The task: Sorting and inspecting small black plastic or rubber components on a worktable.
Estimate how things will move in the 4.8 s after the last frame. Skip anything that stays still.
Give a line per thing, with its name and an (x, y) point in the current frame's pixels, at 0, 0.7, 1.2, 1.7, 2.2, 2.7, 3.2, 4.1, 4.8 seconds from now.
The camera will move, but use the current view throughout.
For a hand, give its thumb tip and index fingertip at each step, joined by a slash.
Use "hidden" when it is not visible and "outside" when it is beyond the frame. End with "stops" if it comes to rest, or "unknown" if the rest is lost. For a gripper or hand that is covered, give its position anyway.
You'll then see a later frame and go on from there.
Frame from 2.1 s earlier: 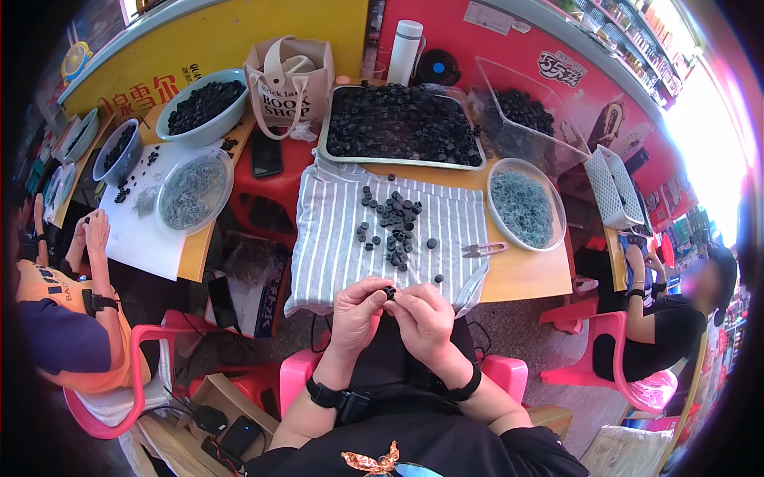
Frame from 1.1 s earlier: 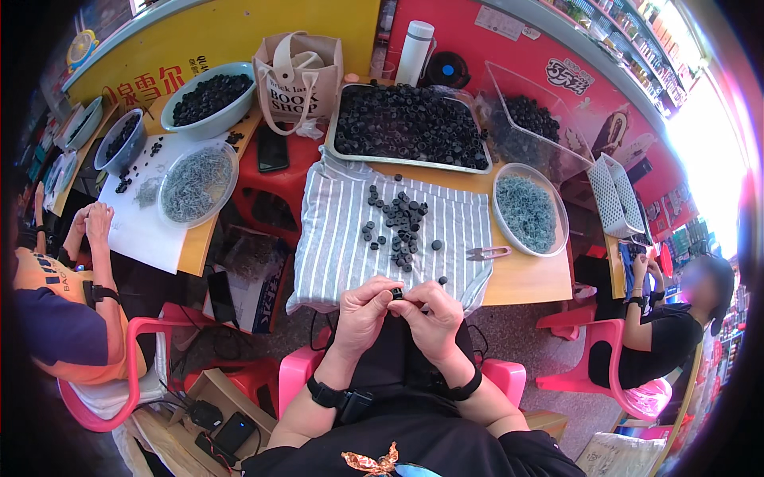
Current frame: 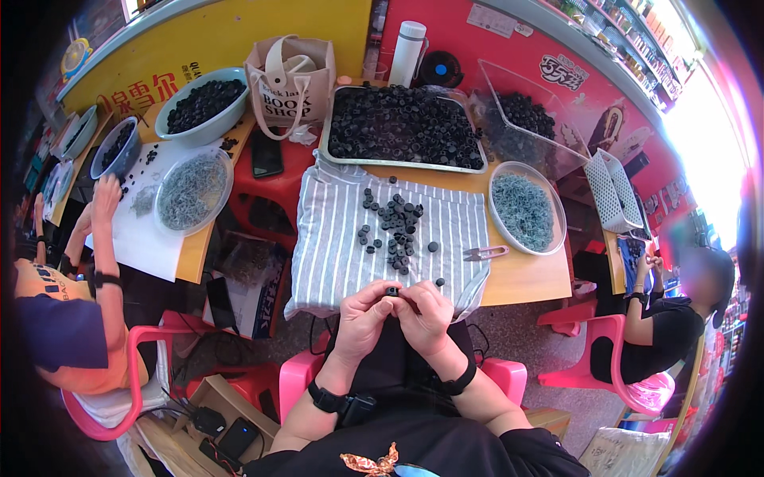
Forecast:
left hand: (389, 304)/(397, 284) (392, 294)/(401, 277) (395, 300)/(401, 277) (399, 300)/(407, 292) (375, 287)/(383, 280) (349, 225)/(356, 215) (382, 232)/(388, 222) (390, 251)/(394, 243) (399, 293)/(403, 284)
right hand: (392, 296)/(403, 294) (400, 293)/(396, 277) (551, 132)/(557, 122) (436, 279)/(437, 270) (437, 277)/(437, 271) (356, 382)/(364, 320) (360, 387)/(363, 338) (364, 380)/(367, 356) (436, 261)/(432, 254)

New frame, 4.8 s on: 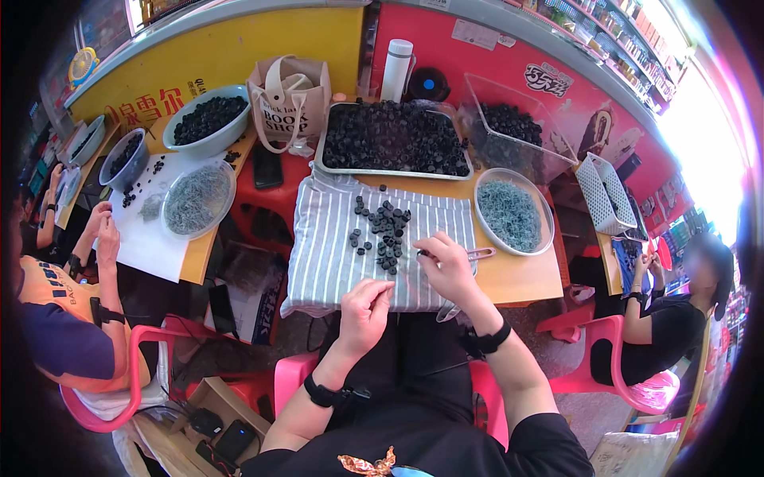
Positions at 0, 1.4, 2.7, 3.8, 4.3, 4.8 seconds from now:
black round plastic cap: (424, 250) (367, 297) (362, 301) (366, 303) (369, 303) (378, 303)
small black plastic insert: hidden (426, 283) hidden (435, 270) stops
left hand: (388, 292)/(392, 283) (366, 303)/(372, 289) (361, 306)/(364, 291) (365, 310)/(369, 295) (368, 311)/(370, 295) (375, 309)/(379, 294)
right hand: (424, 262)/(420, 256) (425, 287)/(430, 283) (419, 267)/(420, 266) (447, 269)/(445, 262) (439, 269)/(437, 270) (437, 277)/(435, 265)

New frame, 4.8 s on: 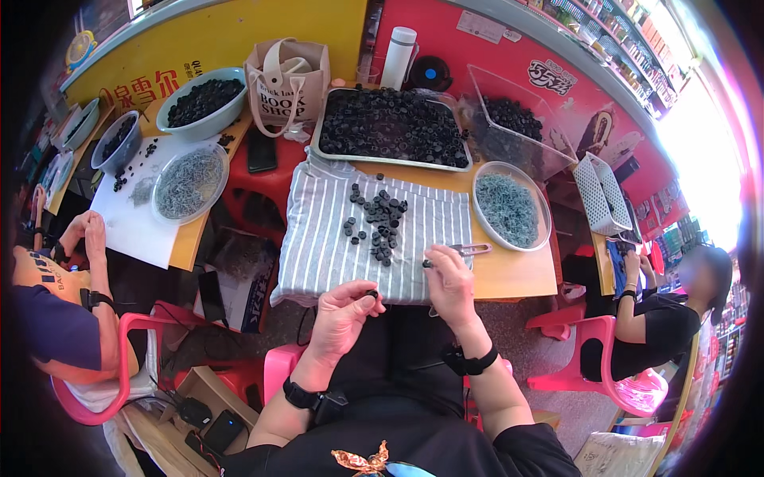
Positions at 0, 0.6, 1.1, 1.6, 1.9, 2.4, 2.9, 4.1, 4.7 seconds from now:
black round plastic cap: (372, 295) (380, 291) (386, 288) (382, 288) (388, 291) stops
small black plastic insert: (426, 264) (416, 264) (414, 270) (427, 274) (408, 295) hidden hidden hidden hidden
right hand: (433, 270)/(431, 257) (424, 271)/(422, 262) (423, 277)/(420, 266) (420, 281)/(422, 271) (399, 302)/(411, 295) (394, 307)/(402, 300) stops

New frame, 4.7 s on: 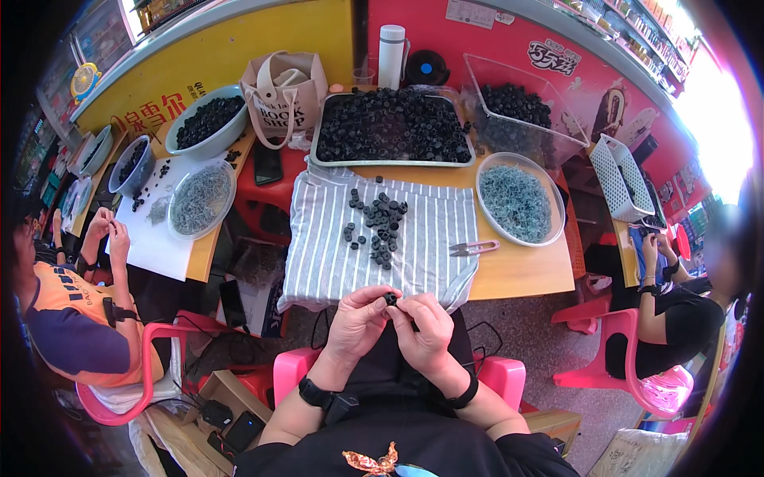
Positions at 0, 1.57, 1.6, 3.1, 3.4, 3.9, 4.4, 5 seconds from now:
left hand: (378, 301)/(385, 288) (393, 315)/(401, 292) (393, 314)/(401, 292) (346, 253)/(340, 236) (350, 251)/(343, 236) (353, 251)/(345, 236) (351, 254)/(344, 239) (374, 274)/(383, 259)
right hand: (392, 308)/(400, 304) (393, 303)/(413, 302) (393, 303)/(413, 302) (428, 233)/(422, 224) (390, 238)/(382, 233) (407, 261)/(411, 259) (398, 232)/(402, 230) (388, 282)/(385, 270)

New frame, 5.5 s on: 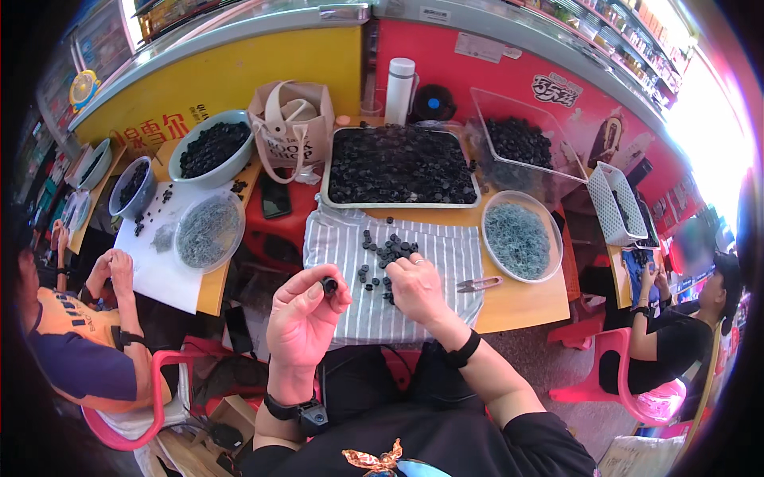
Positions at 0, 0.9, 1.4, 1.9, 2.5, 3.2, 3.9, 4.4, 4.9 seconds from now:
black round plastic cap: (328, 285) (356, 292) stops
left hand: (313, 289)/(330, 266) (347, 293)/(356, 280) (348, 295)/(357, 283) stops
right hand: (398, 278)/(397, 278) (494, 252)/(488, 246) (496, 246)/(495, 242) (457, 280)/(455, 277) (420, 290)/(428, 286) (427, 276)/(425, 274) (437, 290)/(432, 287) stops

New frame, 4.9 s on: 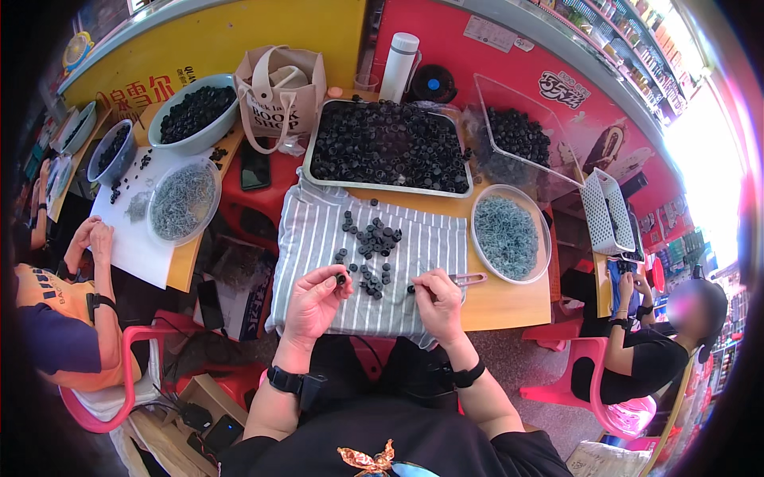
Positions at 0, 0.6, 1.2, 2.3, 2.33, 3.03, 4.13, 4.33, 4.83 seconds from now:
black round plastic cap: (340, 279) (341, 279) (380, 286) (387, 295) stops
left hand: (331, 280)/(340, 268) (331, 280)/(340, 268) (367, 288)/(379, 275) (377, 296)/(385, 284) (376, 296)/(385, 284) (376, 297)/(386, 288) (380, 298)/(387, 291) (381, 297)/(389, 291) (386, 307)/(394, 291)
right hand: (420, 285)/(417, 282) (415, 294)/(409, 288) (419, 300)/(415, 292) (392, 304)/(397, 295) (392, 303)/(397, 295) (391, 308)/(398, 301) (393, 307)/(396, 304) (387, 306)/(396, 303) (390, 302)/(399, 297)

